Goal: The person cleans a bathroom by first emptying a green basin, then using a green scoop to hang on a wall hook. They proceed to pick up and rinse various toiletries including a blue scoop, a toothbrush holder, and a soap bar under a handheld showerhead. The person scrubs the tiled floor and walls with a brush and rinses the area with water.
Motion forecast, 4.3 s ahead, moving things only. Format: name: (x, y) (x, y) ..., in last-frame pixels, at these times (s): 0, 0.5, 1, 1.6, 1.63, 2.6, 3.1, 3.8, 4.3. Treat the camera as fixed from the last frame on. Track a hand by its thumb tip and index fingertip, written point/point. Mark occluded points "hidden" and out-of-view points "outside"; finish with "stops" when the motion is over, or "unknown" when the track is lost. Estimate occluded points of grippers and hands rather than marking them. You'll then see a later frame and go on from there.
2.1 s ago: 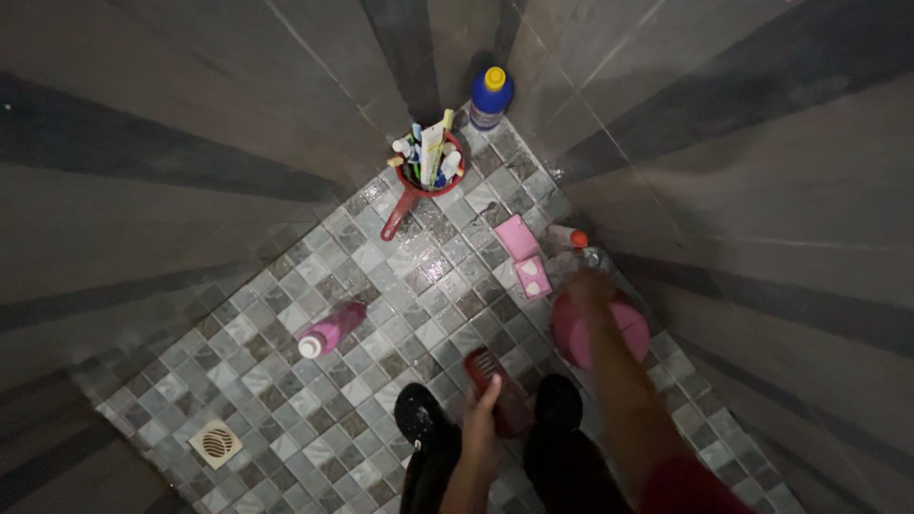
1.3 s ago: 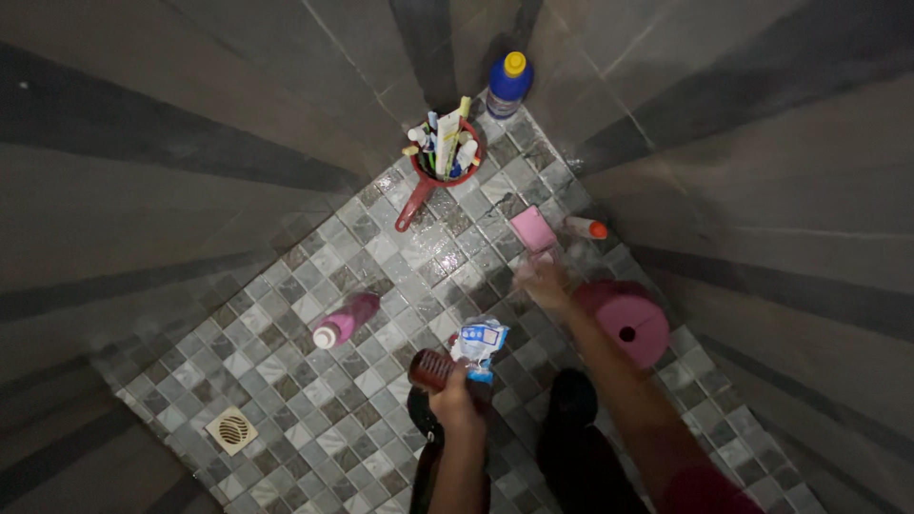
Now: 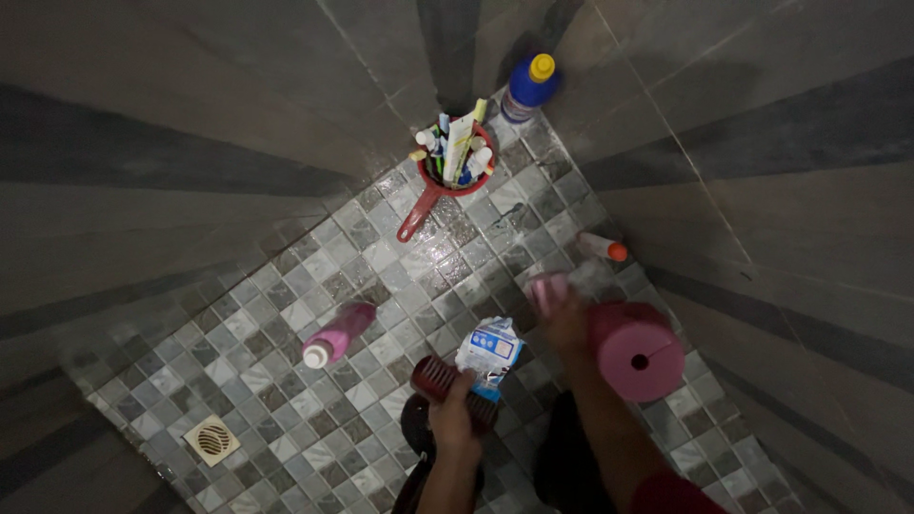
wooden scrub brush with red bristles: (454, 394) (441, 387) (433, 376) (428, 382) (428, 382) (432, 386) (429, 461) hidden hidden
blue and white plastic packet: (490, 356) (478, 348) (474, 337) (470, 337) (470, 337) (475, 338) (488, 392) outside hidden
pink soap case: (547, 293) (537, 285) (466, 173) (451, 162) (451, 162) hidden hidden hidden hidden
pale pink bottle with orange cap: (601, 247) (601, 247) (601, 247) (572, 225) (561, 209) (441, 175) (454, 175) stops
left hand: (467, 375)/(459, 369) (454, 368)/(446, 364) (445, 357)/(438, 354) (439, 361)/(433, 357) (439, 361)/(433, 357) (443, 367)/(432, 363) (459, 460)/(435, 443) unknown
right hand: (532, 301)/(543, 276) (522, 308)/(533, 273) (442, 189)/(474, 161) (569, 222)/(585, 210) (564, 216)/(579, 204) (448, 164)/(452, 137) (513, 401)/(526, 372) unknown

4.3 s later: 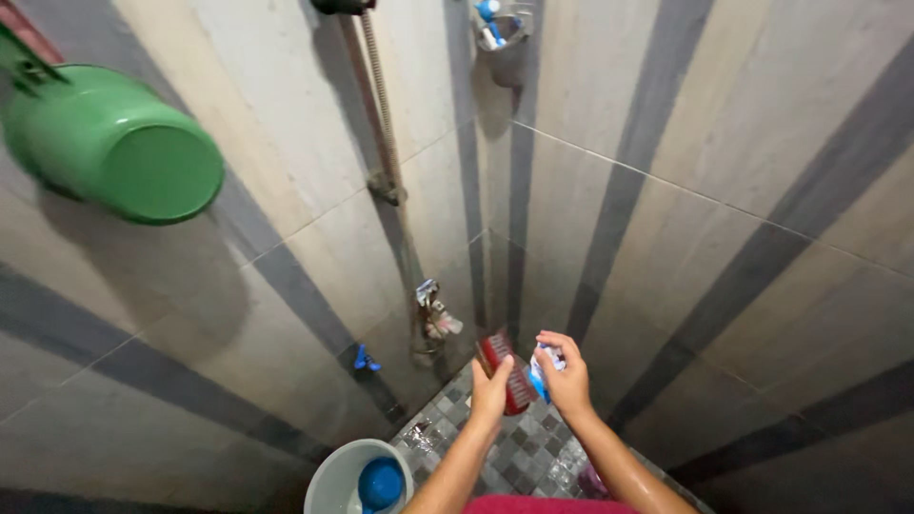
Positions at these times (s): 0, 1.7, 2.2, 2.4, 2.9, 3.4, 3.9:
wooden scrub brush with red bristles: (504, 374) (436, 145) (441, 153) (445, 156) (500, 224) (523, 325) (582, 333)
blue and white plastic packet: (544, 368) (458, 141) (464, 148) (467, 151) (523, 244) (509, 341) (565, 337)
metal shower hose with nozzle: (376, 71) (372, 52) (373, 73) (373, 82) (454, 212) (502, 329) (446, 339)
left hand: (510, 359)/(497, 348) outside unknown
right hand: (536, 354)/(538, 342) (435, 150)/(439, 127) (440, 159)/(446, 135) (443, 159)/(449, 135) (501, 226)/(498, 205) (533, 322)/(514, 325) (590, 333)/(576, 325)

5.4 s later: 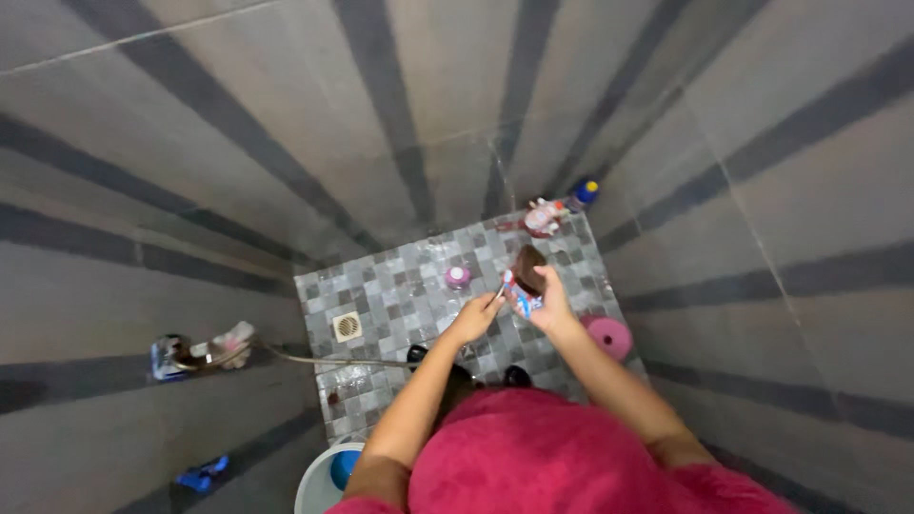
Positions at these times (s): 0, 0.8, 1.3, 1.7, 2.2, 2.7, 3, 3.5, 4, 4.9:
wooden scrub brush with red bristles: (530, 271) (668, 356) (661, 327) (661, 318) (616, 284) (596, 327) (582, 319) (575, 320) (564, 311) (579, 179)
blue and white plastic packet: (521, 296) (660, 361) (649, 340) (647, 343) (628, 321) (643, 240) (609, 241) (601, 243) (603, 238) (733, 135)
metal shower hose with nozzle: (490, 303) (566, 304) (575, 288) (590, 268) (595, 293) (579, 326) (564, 322) (561, 317) (549, 310) (559, 171)
left hand: (502, 299)/(501, 303) (573, 302)/(559, 314) (582, 286)/(571, 297) (597, 272)/(586, 284) (621, 321)/(601, 309) (592, 355)/(566, 338) (581, 346)/(559, 338) (572, 343)/(546, 342) (562, 331)/(537, 329) (570, 197)/(539, 196)
right hand: (539, 268)/(518, 268) (688, 342)/(669, 336) (676, 320)/(659, 314) (670, 313)/(653, 307) (626, 305)/(626, 282) (652, 227)/(648, 222) (613, 219)/(610, 217) (578, 249)/(587, 235) (593, 226)/(588, 239) (724, 154)/(748, 117)

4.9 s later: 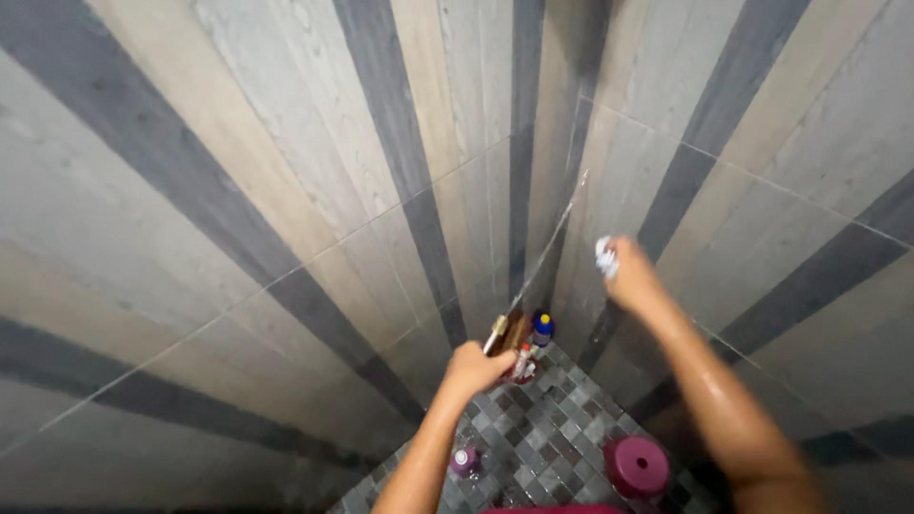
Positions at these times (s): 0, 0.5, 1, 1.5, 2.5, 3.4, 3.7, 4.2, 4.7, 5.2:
wooden scrub brush with red bristles: (513, 337) (544, 135) (559, 71) (530, 167) (525, 279) (507, 333) (524, 340) (644, 400) (678, 466) (736, 491)
blue and white plastic packet: (607, 258) outside outside hidden hidden hidden hidden hidden hidden hidden
metal shower hose with nozzle: (494, 337) (519, 139) (531, 76) (506, 167) (499, 281) (491, 376) (484, 412) (501, 449) (498, 459) (565, 496)
left hand: (512, 355)/(489, 363) (546, 148)/(519, 175) (561, 89)/(539, 125) (532, 175)/(510, 202) (505, 274)/(518, 295) (498, 362)/(493, 379) (492, 399)/(486, 417) (512, 439)/(502, 448) (509, 449)/(504, 456) (583, 486)/(569, 498)
right hand: (609, 273)/(609, 244) outside outside outside (538, 250)/(521, 262) (492, 336)/(491, 319) (525, 351)/(516, 334) (626, 400)/(640, 382) (666, 451)/(685, 446) (739, 483)/(764, 485)

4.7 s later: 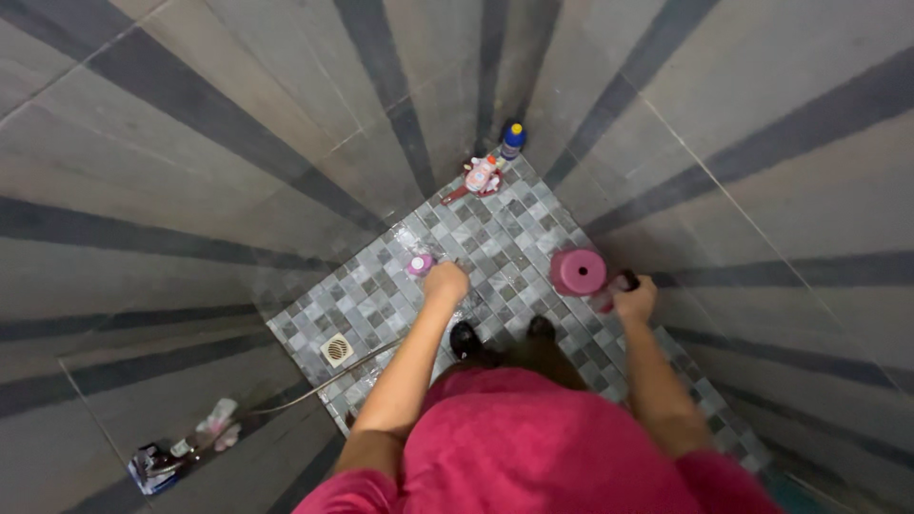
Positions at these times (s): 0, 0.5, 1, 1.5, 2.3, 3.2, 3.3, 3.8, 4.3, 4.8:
wooden scrub brush with red bristles: (618, 290) (663, 309) (678, 328) (627, 320) (545, 335) (554, 391) (552, 390) (469, 377) (485, 367) (566, 351)
metal shower hose with nozzle: (447, 278) (507, 311) (584, 327) (628, 354) (615, 347) (592, 356) (590, 359) (606, 350) (611, 340) (628, 300)
left hand: (458, 270)/(453, 275) (526, 303)/(511, 311) (598, 331)/(575, 310) (646, 316)/(638, 322) (541, 327)/(549, 329) (553, 380)/(571, 388) (548, 376)/(565, 386) (460, 369)/(478, 361) (477, 360)/(493, 352) (565, 340)/(574, 340)
right hand: (611, 277)/(630, 273) (667, 303)/(688, 305) (699, 330)/(703, 318) (652, 330)/(646, 323) (610, 319)/(603, 330) (580, 338)/(586, 354) (576, 334)/(583, 350) (587, 325)/(596, 340) (594, 310)/(600, 330) (620, 265)/(621, 280)

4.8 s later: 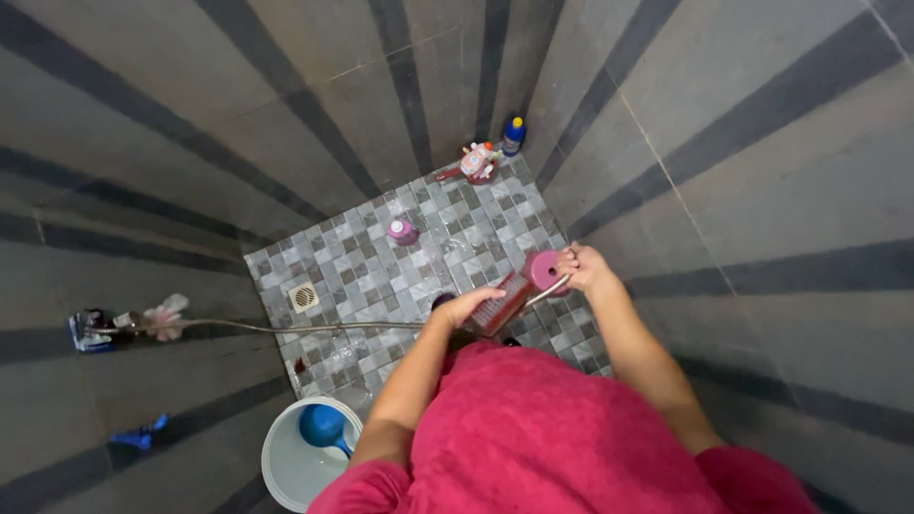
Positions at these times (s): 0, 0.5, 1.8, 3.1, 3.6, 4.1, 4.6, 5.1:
wooden scrub brush with red bristles: (498, 304) (452, 197) (438, 167) (521, 203) (512, 197) (504, 193) (497, 195) (486, 204)
metal shower hose with nozzle: (567, 271) (549, 197) (508, 206) (500, 231) (479, 229) (470, 213) (461, 212) (441, 221)
left hand: (498, 291)/(509, 298) (457, 191)/(461, 207) (444, 160)/(450, 174) (500, 234)/(500, 236) (480, 229)/(480, 231) (473, 212)/(471, 218) (465, 211)/(463, 219) (445, 217)/(443, 225)
right hand: (567, 239)/(563, 249) (548, 176)/(544, 180) (505, 191)/(502, 187) (525, 194)/(518, 198) (502, 199)/(509, 192) (500, 192)/(502, 189) (493, 195)/(493, 192) (463, 178)/(464, 177)

